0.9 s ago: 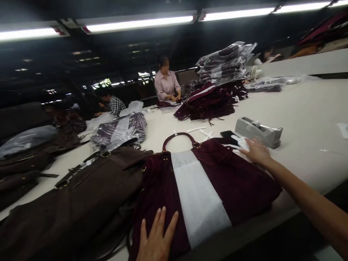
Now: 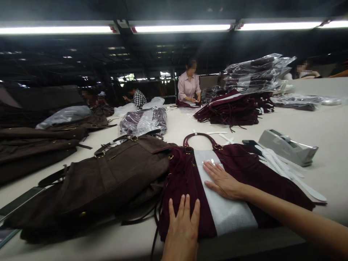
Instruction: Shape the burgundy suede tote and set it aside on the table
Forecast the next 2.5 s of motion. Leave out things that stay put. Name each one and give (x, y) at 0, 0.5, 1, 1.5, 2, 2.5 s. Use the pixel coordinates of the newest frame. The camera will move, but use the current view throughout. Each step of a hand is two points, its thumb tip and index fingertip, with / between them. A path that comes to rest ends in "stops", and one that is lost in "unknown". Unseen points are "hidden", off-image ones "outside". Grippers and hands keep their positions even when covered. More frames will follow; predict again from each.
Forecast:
left hand: (190, 234)/(198, 201) (170, 210)/(161, 199) (176, 220)/(180, 212) (167, 212)/(171, 215) (170, 215)/(171, 208) (164, 216)/(168, 219)
right hand: (204, 184)/(202, 167) (181, 165)/(173, 167) (190, 165)/(178, 168) (181, 174)/(185, 170) (187, 175)/(176, 181) (176, 184)/(180, 174)

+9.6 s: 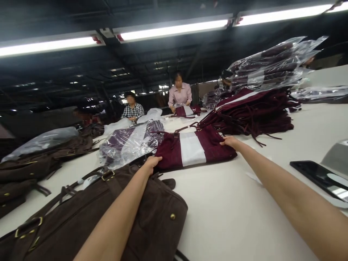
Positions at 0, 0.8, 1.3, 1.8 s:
burgundy suede tote with white paper band: (191, 148) (188, 133) (225, 129) hidden
left hand: (161, 155)/(160, 157) (150, 142)/(151, 144) unknown
right hand: (217, 144)/(217, 141) (222, 108)/(222, 103) outside unknown

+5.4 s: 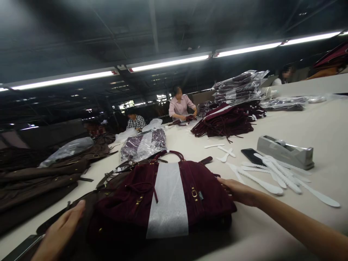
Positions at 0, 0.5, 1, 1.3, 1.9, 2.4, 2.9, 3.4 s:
burgundy suede tote with white paper band: (167, 197) (169, 197) (177, 159) (185, 130) (188, 139) stops
white foam strip: (214, 146) (214, 146) (214, 146) (214, 146) (211, 146) (221, 160) (207, 181) (200, 183)
right hand: (216, 177)/(213, 184) (197, 180)/(196, 179) (197, 135)/(198, 135) (200, 119)/(204, 121) (216, 148)/(216, 145) (225, 160)/(221, 160) (203, 182)/(205, 194) (200, 183)/(200, 193)

